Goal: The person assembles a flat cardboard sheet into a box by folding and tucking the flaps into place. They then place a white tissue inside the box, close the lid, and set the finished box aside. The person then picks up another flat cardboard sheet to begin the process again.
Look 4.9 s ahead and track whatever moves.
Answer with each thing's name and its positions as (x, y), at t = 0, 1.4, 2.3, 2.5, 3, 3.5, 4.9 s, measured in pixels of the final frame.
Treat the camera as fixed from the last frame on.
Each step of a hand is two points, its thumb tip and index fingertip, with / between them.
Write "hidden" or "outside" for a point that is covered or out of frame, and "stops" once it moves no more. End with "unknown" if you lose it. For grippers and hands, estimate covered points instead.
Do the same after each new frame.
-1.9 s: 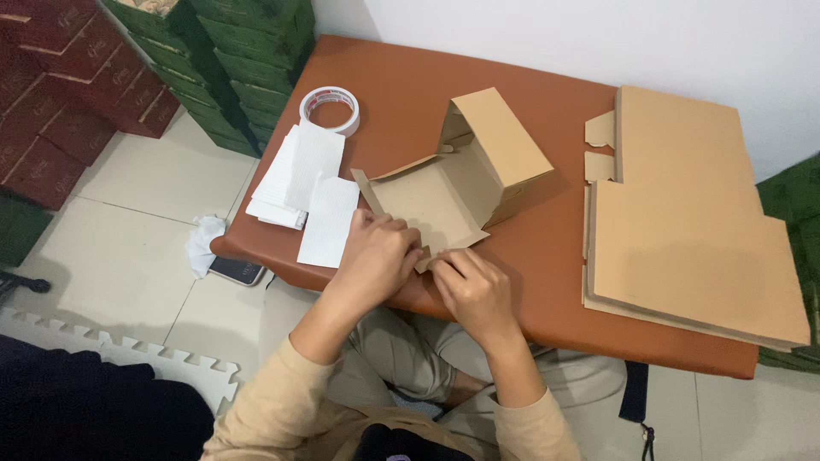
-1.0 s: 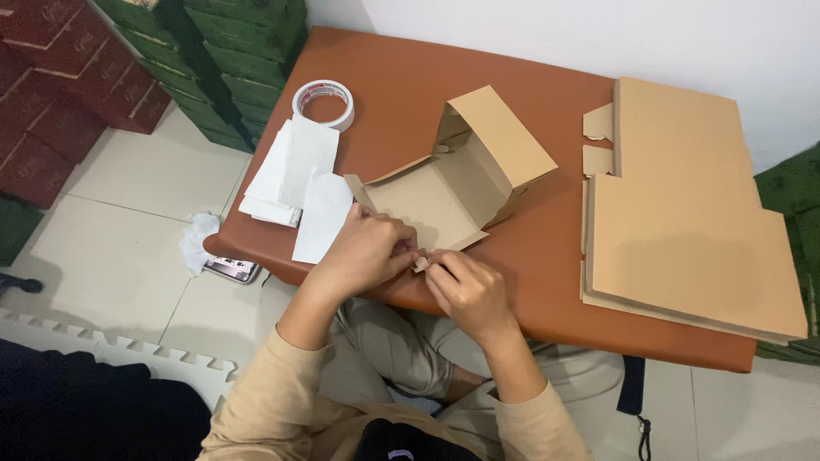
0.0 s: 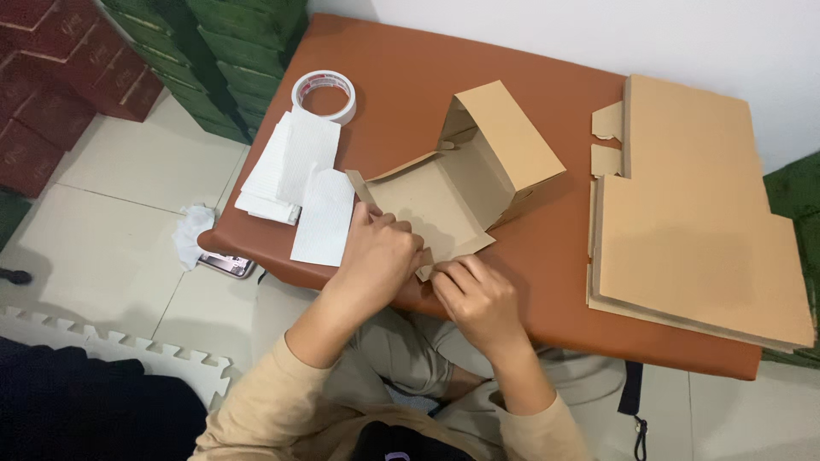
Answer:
left hand: (422, 255)/(413, 254) (415, 261)/(415, 260) (421, 258)/(427, 255) (424, 258)/(428, 255) (429, 255)/(433, 254) (425, 262)/(429, 251) (413, 269)/(407, 262)
right hand: (435, 276)/(441, 284) (430, 276)/(441, 281) (433, 269)/(434, 266) (433, 269)/(433, 265) (436, 264)/(437, 267) (435, 256)/(438, 256) (428, 266)/(426, 256)

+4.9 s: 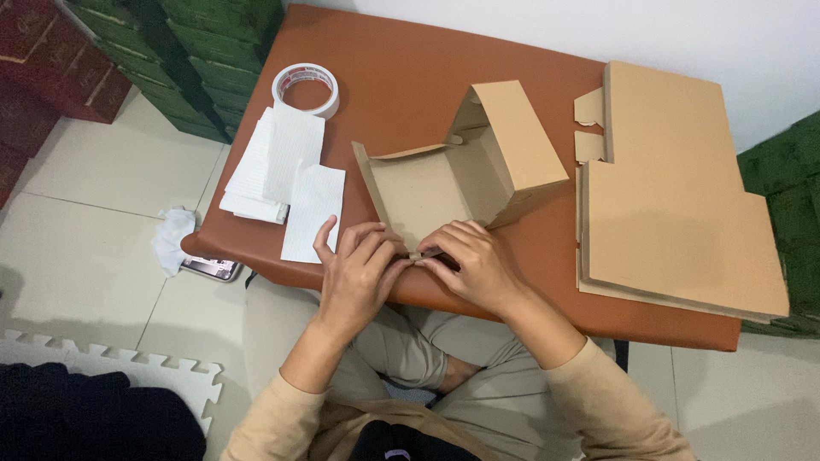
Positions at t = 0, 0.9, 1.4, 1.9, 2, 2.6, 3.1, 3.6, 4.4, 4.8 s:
brown cardboard box with hinged lid: (459, 173) (461, 171) (457, 171) (478, 178) (472, 177) (468, 178) (464, 173) (488, 161) (472, 166) (470, 164)
left hand: (407, 262)/(401, 255) (406, 262)/(408, 261) (410, 258)/(403, 260) (411, 262)/(404, 270) (410, 257)/(405, 264) (410, 259)/(403, 261) (404, 262)/(401, 239) (394, 213)/(405, 195) (456, 271)/(459, 241) (437, 249)/(464, 214)
right hand: (422, 258)/(420, 249) (423, 254)/(423, 256) (424, 256)/(426, 256) (422, 251)/(421, 251) (421, 244)/(412, 238) (425, 254)/(425, 257) (449, 254)/(447, 263) (526, 256)/(510, 251) (477, 272)/(485, 244) (490, 262)/(483, 252)

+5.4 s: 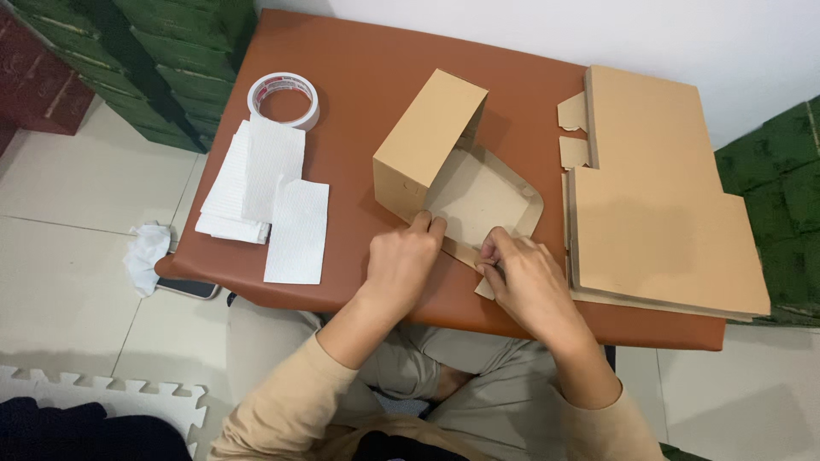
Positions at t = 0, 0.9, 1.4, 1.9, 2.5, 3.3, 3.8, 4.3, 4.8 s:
left hand: (426, 239)/(434, 232) (437, 239)/(441, 240) (424, 227)/(429, 221) (422, 228)/(431, 225) (424, 227)/(433, 223) (419, 225)/(425, 216) (454, 267)/(467, 264) (447, 279)/(452, 286) (452, 292)/(450, 285)
right hand: (483, 272)/(484, 259) (472, 264)/(471, 249) (474, 276)/(478, 248) (468, 270)/(472, 245) (460, 262)/(460, 232) (486, 274)/(484, 251) (486, 317)/(484, 274) (487, 288)/(482, 287) (486, 278)/(488, 279)

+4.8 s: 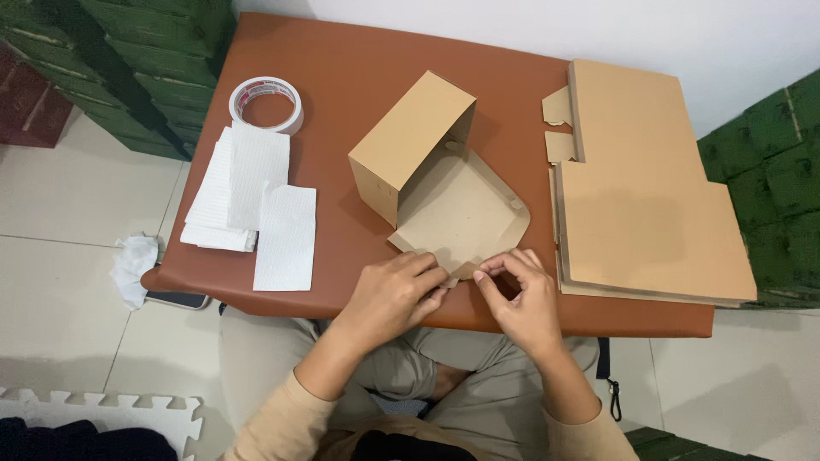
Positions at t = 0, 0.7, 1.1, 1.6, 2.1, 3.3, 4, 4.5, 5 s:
right hand: (477, 276)/(480, 277) (468, 280)/(468, 280) (465, 273)/(467, 276) (467, 275)/(459, 275) (462, 280)/(456, 278) (462, 287)/(455, 288) (453, 284)/(454, 286) (451, 283)/(457, 277) (454, 290)/(450, 286)

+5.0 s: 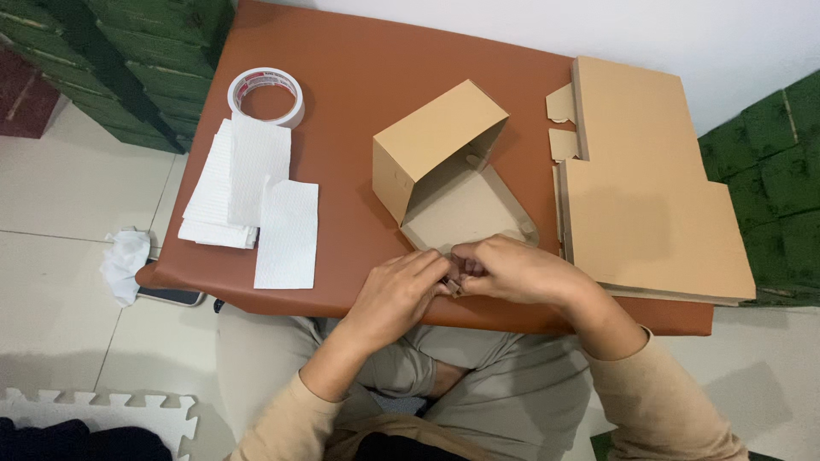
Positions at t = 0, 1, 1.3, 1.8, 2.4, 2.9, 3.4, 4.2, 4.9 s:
brown cardboard box with hinged lid: (452, 181) (454, 181) (455, 183) (470, 194) (469, 198) (468, 188) (390, 178) (445, 154) (445, 154)
white folded tissue: (287, 234) (287, 234) (287, 234) (287, 234) (287, 234) (287, 234) (287, 234) (287, 234) (308, 308)
left hand: (445, 286)/(446, 274) (450, 279)/(442, 282) (442, 282)/(444, 285) (445, 298)/(435, 288) (445, 302)/(430, 294) (398, 256)/(335, 209) (389, 218)/(324, 185) (318, 342)/(295, 318) (289, 309)/(222, 233)
right hand: (460, 286)/(455, 283) (458, 299)/(463, 287) (453, 294)/(459, 290) (482, 278)/(482, 278) (520, 293)/(527, 251) (489, 260)/(528, 241) (498, 180)/(500, 150) (360, 300)/(358, 286) (356, 316)/(341, 307)

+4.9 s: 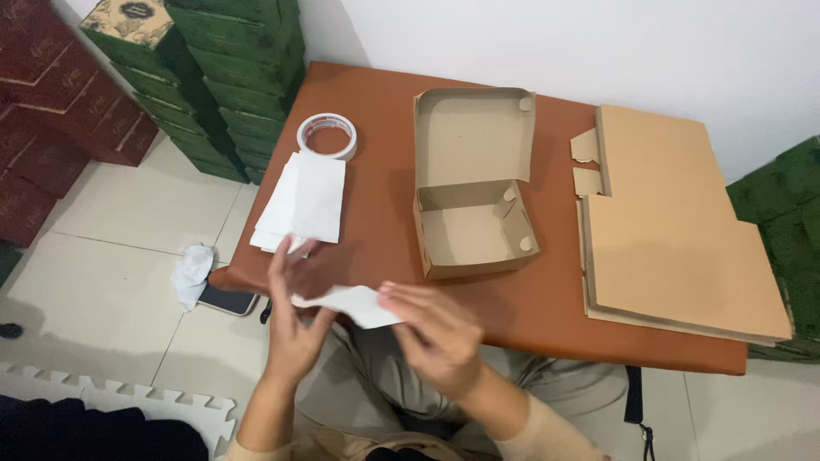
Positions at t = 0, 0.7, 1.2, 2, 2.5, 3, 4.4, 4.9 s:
brown cardboard box with hinged lid: (475, 184) (475, 184) (475, 184) (490, 225) (487, 232) (488, 233) (481, 229) (450, 158)
white folded tissue: (351, 305) (475, 232) (478, 232) (478, 232) hidden hidden hidden hidden
left hand: (337, 302)/(289, 238) (423, 235)/(439, 218) (433, 194)/(414, 185) (413, 201)/(432, 180) (420, 236)/(445, 206) (433, 268)/(445, 222) (462, 270)/(426, 189) (403, 193)/(396, 153)
right hand: (392, 312)/(380, 300) (507, 229)/(513, 230) (534, 187)/(556, 185) (555, 220)/(537, 189) (557, 244)/(528, 211) (551, 279)/(530, 226) (516, 271)/(539, 221) (474, 210)/(477, 169)

